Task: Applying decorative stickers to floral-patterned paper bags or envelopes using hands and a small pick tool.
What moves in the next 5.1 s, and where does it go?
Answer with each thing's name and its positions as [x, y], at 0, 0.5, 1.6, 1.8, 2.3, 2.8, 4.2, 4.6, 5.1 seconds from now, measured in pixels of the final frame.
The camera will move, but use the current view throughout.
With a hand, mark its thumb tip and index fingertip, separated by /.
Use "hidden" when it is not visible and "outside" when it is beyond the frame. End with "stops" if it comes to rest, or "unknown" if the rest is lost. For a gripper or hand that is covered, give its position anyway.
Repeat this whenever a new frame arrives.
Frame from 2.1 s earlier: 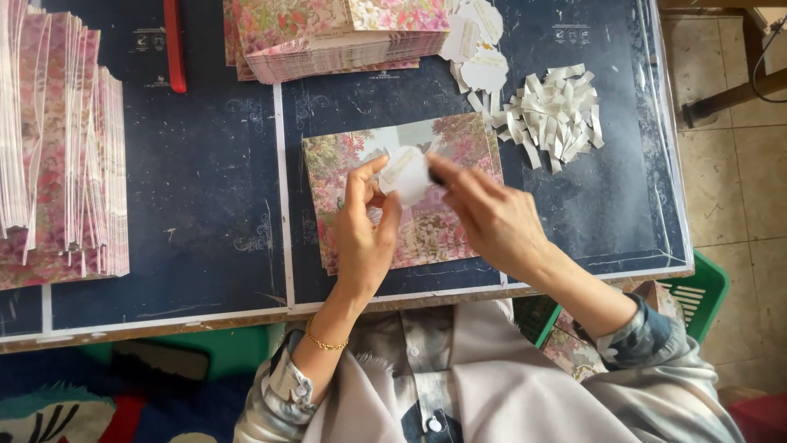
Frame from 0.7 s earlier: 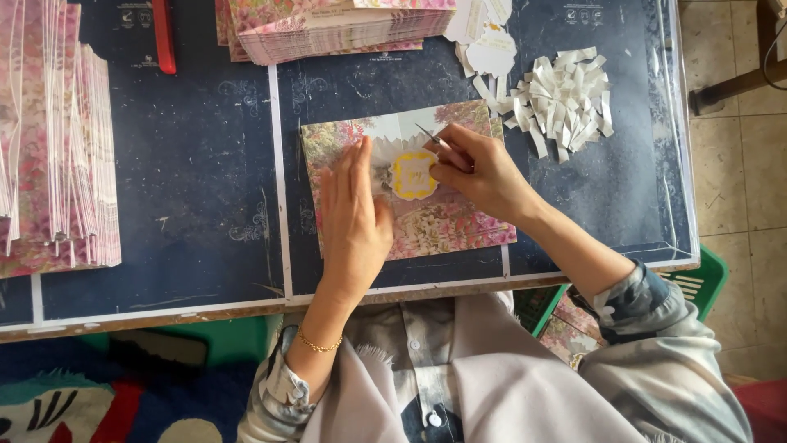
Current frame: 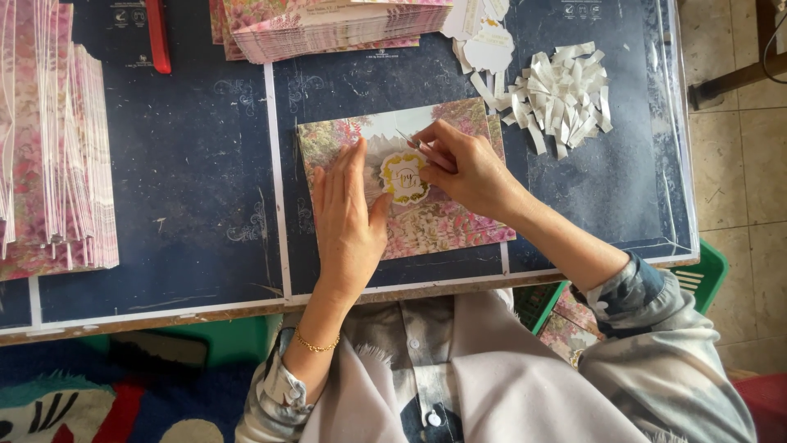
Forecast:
small craft knife with pink handle: [433, 154] [430, 151] [418, 239] [417, 243] [460, 198] [513, 33] [411, 169] [406, 185] [402, 202]
white and gold monogram sticker: [488, 48] [488, 48] [488, 48] [488, 48] [488, 48] [483, 45] [408, 154] [405, 157] [395, 166]
floral gatefold envelope: [332, 6] [332, 6] [349, 1] [399, 103] [401, 173] stops
left hand: [387, 197]/[364, 142] [390, 196]/[376, 153] outside [372, 147]/[374, 89] [437, 239]/[410, 184] [408, 182]/[411, 177] [404, 176]/[407, 192] [399, 178]/[401, 197] [404, 188]/[403, 196]
right hand: [420, 177]/[418, 152] [422, 177]/[420, 160] [418, 236]/[411, 206] [420, 236]/[416, 206] [464, 204]/[471, 203] [497, 51]/[523, 32] [427, 179]/[394, 143] [543, 121]/[559, 90] [418, 186]/[416, 185]

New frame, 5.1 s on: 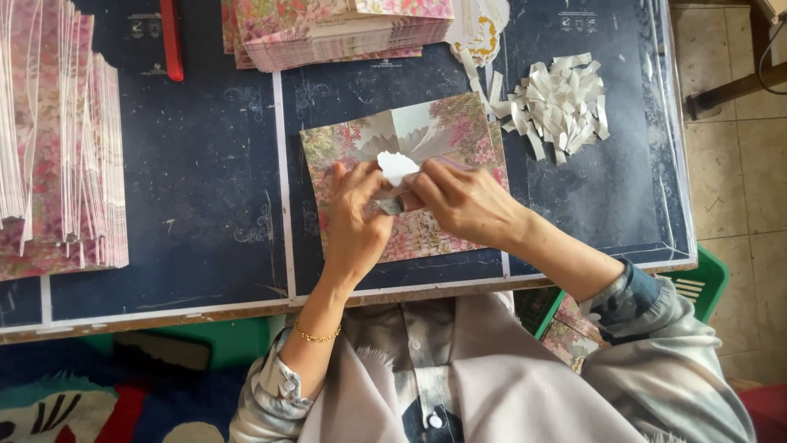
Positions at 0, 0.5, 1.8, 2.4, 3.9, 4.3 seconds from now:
small craft knife with pink handle: [403, 203] [480, 133] [437, 153] [432, 159] [423, 214] [421, 231]
white and gold monogram sticker: [397, 167] [446, 120] [406, 171] [402, 175] [412, 186] [412, 186]
floral gatefold envelope: [344, 10] [344, 10] [344, 10] [344, 10] [352, 7] [404, 109]
left hand: [405, 188]/[405, 196] [363, 172]/[343, 129] [376, 185]/[372, 148] [389, 185]/[370, 148] [355, 34]/outside [385, 147]/[373, 98]
right hand: [419, 188]/[418, 187] [448, 130]/[449, 139] [423, 174]/[418, 144] [421, 182]/[418, 158] [427, 212]/[415, 189] [443, 212]/[423, 189]

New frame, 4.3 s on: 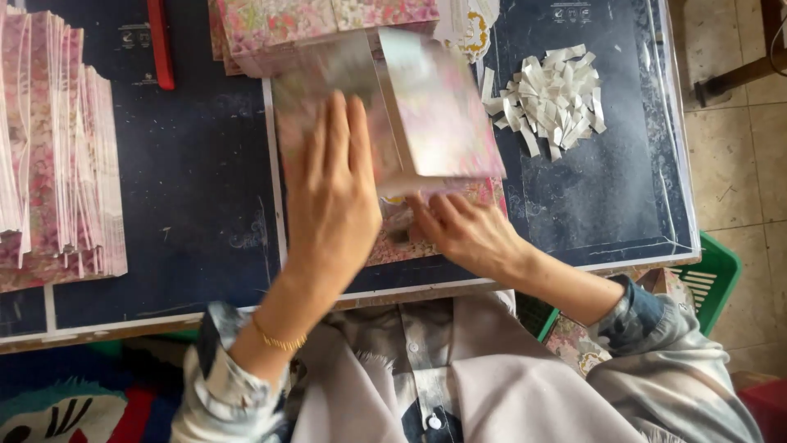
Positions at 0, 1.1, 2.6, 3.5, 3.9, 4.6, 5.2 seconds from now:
small craft knife with pink handle: [412, 234] outside hidden [438, 155] [437, 153] [428, 153] [404, 163]
white and gold monogram sticker: [469, 34] [457, 31] [399, 161] [401, 177] stops
floral gatefold envelope: [385, 113] [393, 188] stops
left hand: [369, 152]/[355, 102] [397, 186]/[406, 185] [389, 176]/[394, 202] [373, 191]/[358, 143] [373, 184]/[358, 148] [380, 187]/[361, 148] [337, 204]/[349, 195]
right hand: [434, 214]/[413, 191] [459, 24]/outside [481, 152]/[507, 128] [422, 180]/[430, 163] [421, 179]/[425, 159] [416, 179]/[415, 157] [418, 176]/[414, 165]

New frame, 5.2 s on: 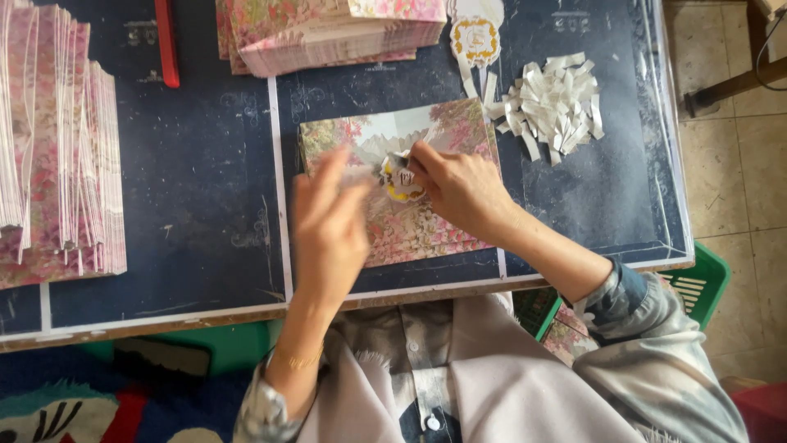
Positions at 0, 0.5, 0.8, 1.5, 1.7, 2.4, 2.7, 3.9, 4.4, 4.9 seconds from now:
small craft knife with pink handle: [409, 164] [411, 167] [415, 169] [408, 173] [406, 182] [415, 254] [454, 205] [405, 197] hidden hidden
white and gold monogram sticker: [475, 41] [475, 41] [475, 41] [475, 41] [475, 41] [475, 41] [475, 41] [399, 154] stops
floral gatefold envelope: [338, 15] [338, 15] [338, 15] [338, 15] [338, 15] [395, 117] [402, 177] stops
left hand: [343, 203]/[355, 193] [103, 348]/[66, 373] [163, 330]/[125, 353] [160, 352]/[161, 364] [250, 251]/[252, 201] [363, 158]/[366, 100] [399, 228]/[392, 167] [385, 171]/[396, 186] [397, 176]/[402, 204] [390, 171]/[406, 206]
right hand: [422, 176]/[419, 166] [417, 168]/[425, 165] [418, 169]/[425, 166] [416, 174]/[421, 171] [414, 182]/[413, 171] [412, 239]/[417, 219] [461, 203]/[453, 196] [418, 174]/[422, 176] [447, 156]/[423, 120] [507, 154]/[506, 125]

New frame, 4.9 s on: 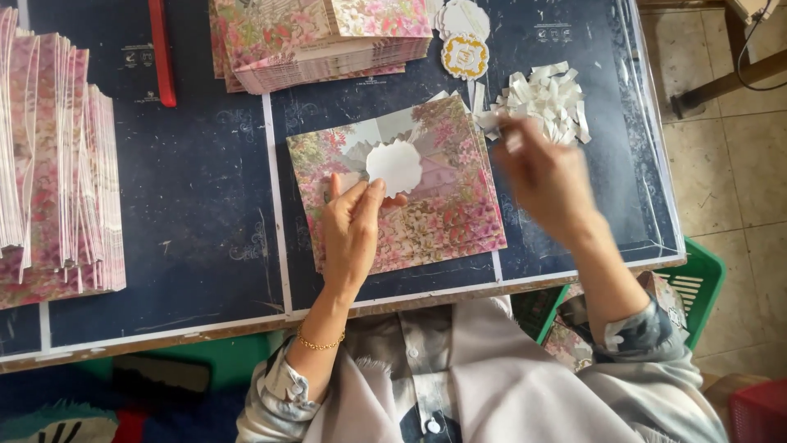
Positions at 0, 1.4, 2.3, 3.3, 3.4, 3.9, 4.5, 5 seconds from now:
small craft knife with pink handle: hidden [431, 163] [425, 157] [405, 215] [407, 215] [467, 226] [476, 46] [514, 34]
floral gatefold envelope: [327, 25] [327, 25] [327, 25] [329, 18] [330, 14] [381, 165] [383, 180] [383, 180]
left hand: [383, 180]/[400, 214] [372, 195]/[357, 155] [379, 194]/[363, 161] [333, 48]/outside [321, 33]/outside [370, 217]/[366, 183] [407, 185]/[397, 184] [398, 176]/[392, 183]
right hand: [496, 160]/[494, 132] [409, 187]/[409, 156] [406, 188]/[400, 166] [419, 201]/[404, 194] [420, 202]/[403, 193] [468, 216]/[450, 194] [460, 72]/[493, 49] [467, 71]/[496, 64]

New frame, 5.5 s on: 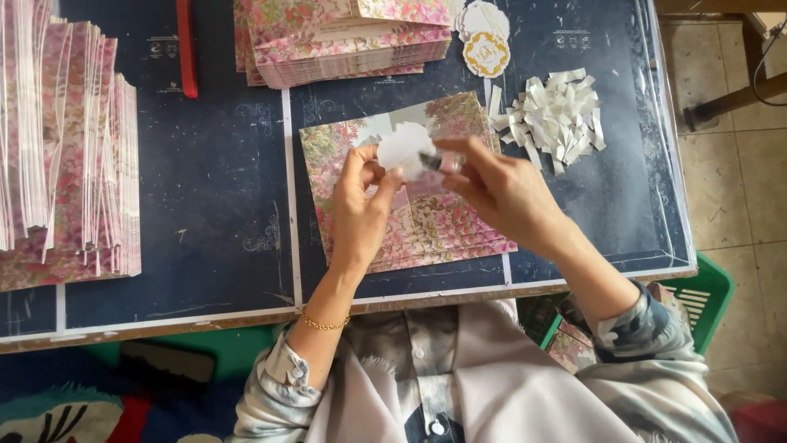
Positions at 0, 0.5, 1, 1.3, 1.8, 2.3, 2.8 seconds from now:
small craft knife with pink handle: [445, 164] [439, 164] [424, 174] [415, 179] [402, 187] [443, 145] [429, 153]
white and gold monogram sticker: [405, 151] [411, 158] [416, 156] [415, 162] [407, 159] [413, 167] [401, 174]
left hand: [402, 173]/[394, 158] [397, 173]/[389, 168] [401, 174]/[411, 167] [400, 174]/[398, 132] [382, 186]/[396, 142] [381, 192]/[357, 139] [372, 185]/[360, 152]
right hand: [446, 184]/[439, 148] [446, 180]/[433, 138] [427, 195]/[402, 157] [527, 138]/[527, 105] [412, 193]/[417, 178] [420, 168]/[447, 168] [413, 176]/[417, 157]

